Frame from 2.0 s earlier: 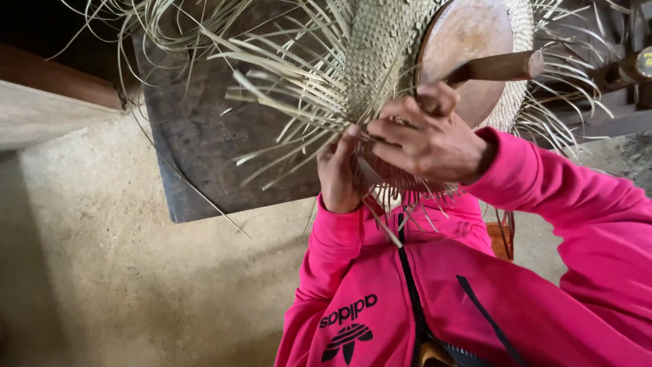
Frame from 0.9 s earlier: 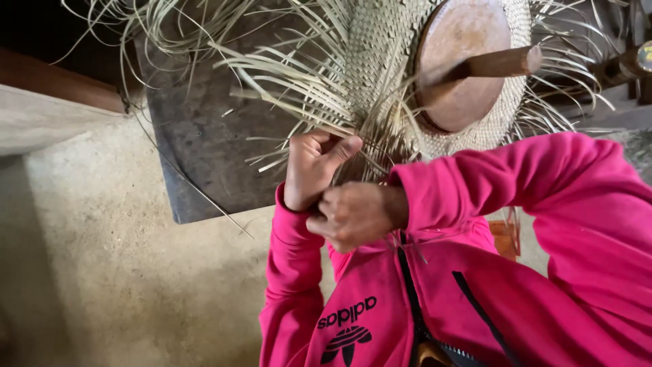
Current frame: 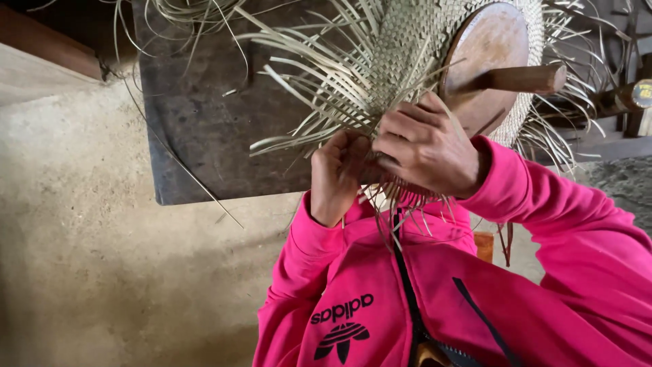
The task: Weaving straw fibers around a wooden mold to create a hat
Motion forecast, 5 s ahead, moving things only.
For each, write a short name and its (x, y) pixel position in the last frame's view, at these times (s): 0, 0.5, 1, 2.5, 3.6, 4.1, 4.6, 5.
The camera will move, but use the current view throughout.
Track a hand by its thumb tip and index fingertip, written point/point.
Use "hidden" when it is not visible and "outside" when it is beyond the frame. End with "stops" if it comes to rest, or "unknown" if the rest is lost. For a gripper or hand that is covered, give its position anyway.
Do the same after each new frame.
left hand: (365, 141)/(373, 147) (363, 141)/(368, 145) (364, 139)/(371, 146) (366, 138)/(372, 133) (363, 130)/(373, 134) (373, 131)/(374, 133) (365, 117)/(370, 151) (379, 121)/(373, 144)
right hand: (364, 155)/(390, 146) (372, 133)/(384, 137) (395, 82)/(412, 90) (367, 118)/(374, 127) (393, 140)/(385, 138) (374, 103)/(377, 115) (379, 125)/(373, 141) (609, 76)/(612, 61)

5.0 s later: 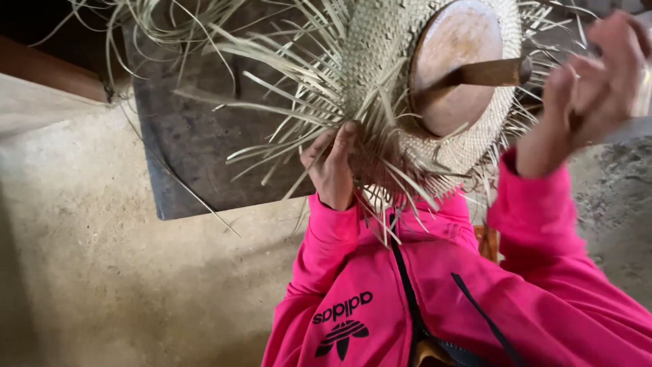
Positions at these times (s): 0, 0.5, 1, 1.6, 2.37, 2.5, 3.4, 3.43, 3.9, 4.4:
woven straw hat: (385, 63) (368, 68) (372, 79) (365, 87) (369, 89) (365, 87) (368, 88) (368, 88) (366, 89) (371, 94)
round wooden mold with handle: (456, 67) (436, 58) (445, 67) (439, 75) stops
left hand: (352, 127)/(350, 150) (374, 161)/(374, 167) (362, 154)/(355, 150) (362, 155)/(357, 154) (362, 163)/(358, 174) (353, 164)/(353, 167) (346, 163)/(352, 169) (346, 162)/(353, 168) (350, 158)/(354, 162) (348, 160)/(353, 162)
right hand: (560, 69)/(566, 54) (496, 38)/(487, 71) (513, 49)/(495, 65) (357, 144)/(354, 148) (351, 235)/(359, 236) (351, 256)/(359, 257) (362, 165)/(369, 166) (361, 163)/(366, 165) (361, 132)/(366, 138) (366, 169)/(353, 168)

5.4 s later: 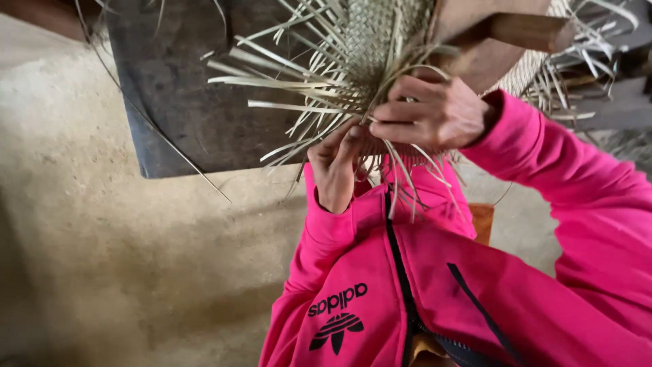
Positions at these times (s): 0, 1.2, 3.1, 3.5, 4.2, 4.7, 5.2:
woven straw hat: (389, 46) (382, 38) (389, 26) (391, 34) (383, 31) stops
left hand: (358, 130)/(360, 117) (361, 118)/(370, 127) (362, 115)/(362, 125) (360, 119)/(362, 128) (359, 122)/(358, 122) (358, 121)/(366, 120) (358, 121)/(370, 122)
right hand: (386, 126)/(374, 127) (383, 132)/(375, 130) (362, 173)/(370, 189) (369, 137)/(369, 125) (356, 109)/(362, 113) (383, 95)/(369, 105) (361, 120)/(368, 113)

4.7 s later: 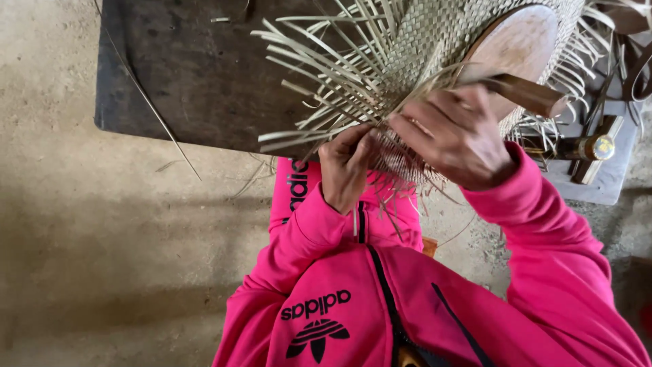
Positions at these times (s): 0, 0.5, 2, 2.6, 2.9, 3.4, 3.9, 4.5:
woven straw hat: (426, 56) (433, 57) (450, 55) (446, 57) (447, 54) (446, 48) (447, 53) (458, 56)
left hand: (373, 132)/(378, 134) (374, 133)/(383, 137) (377, 136)/(378, 135) (379, 125)/(385, 144) (379, 135)/(379, 151) (375, 130)/(378, 133) (384, 124)/(381, 129) (384, 128)/(368, 150)
right hand: (412, 114)/(396, 119) (387, 130)/(392, 126) (385, 105)/(379, 113) (410, 143)/(396, 140) (390, 112)/(380, 117) (385, 113)/(384, 120) (409, 140)/(400, 142) (387, 184)/(379, 186)

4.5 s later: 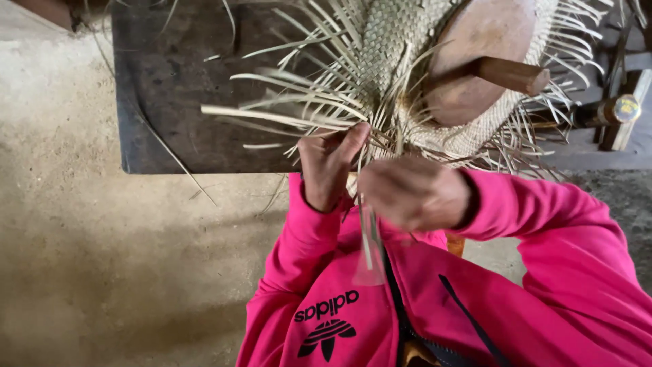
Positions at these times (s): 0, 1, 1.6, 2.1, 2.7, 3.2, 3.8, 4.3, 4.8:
woven straw hat: (399, 53) (388, 49) (390, 49) (385, 54) (372, 57) (368, 57) (382, 58) (391, 44) (396, 49)
left hand: (364, 128)/(354, 152) (237, 202)/(245, 192) (345, 129)/(339, 114) (353, 123)/(356, 127) (352, 135)/(362, 133) (350, 136)/(359, 134) (353, 133)/(359, 140) (357, 138)/(358, 132) (353, 133)/(361, 134)
right hand: (374, 183)/(367, 185) (423, 132)/(363, 119) (358, 155)/(358, 143) (412, 213)/(405, 192) (353, 160)/(367, 141) (361, 132)/(363, 131) (378, 93)/(395, 103) (350, 119)/(348, 124) (364, 130)/(360, 133)

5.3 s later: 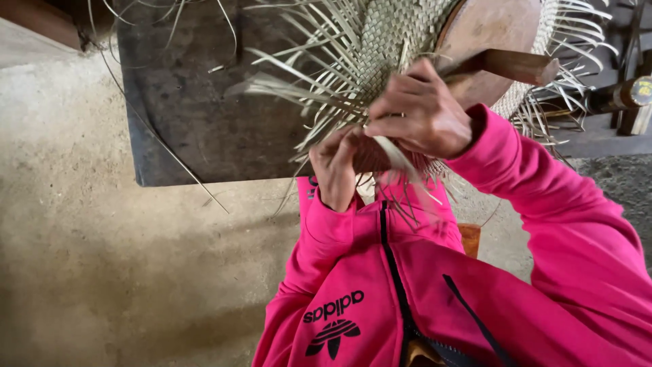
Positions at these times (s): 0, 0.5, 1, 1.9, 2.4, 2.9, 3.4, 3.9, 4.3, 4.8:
left hand: (356, 133)/(362, 135) (358, 141)/(362, 133) (357, 123)/(371, 137) (367, 127)/(364, 150) (360, 129)/(355, 143) (354, 137)/(357, 147) (357, 131)/(359, 133) (357, 128)/(358, 146) (353, 145)/(353, 123) (354, 129)/(363, 123)
right hand: (367, 119)/(365, 130) (357, 108)/(353, 115) (377, 127)/(381, 132) (393, 131)/(374, 146) (367, 161)/(362, 162) (369, 143)/(376, 138) (367, 105)/(375, 110) (382, 102)/(383, 108) (356, 112)/(353, 112) (385, 123)/(376, 127)

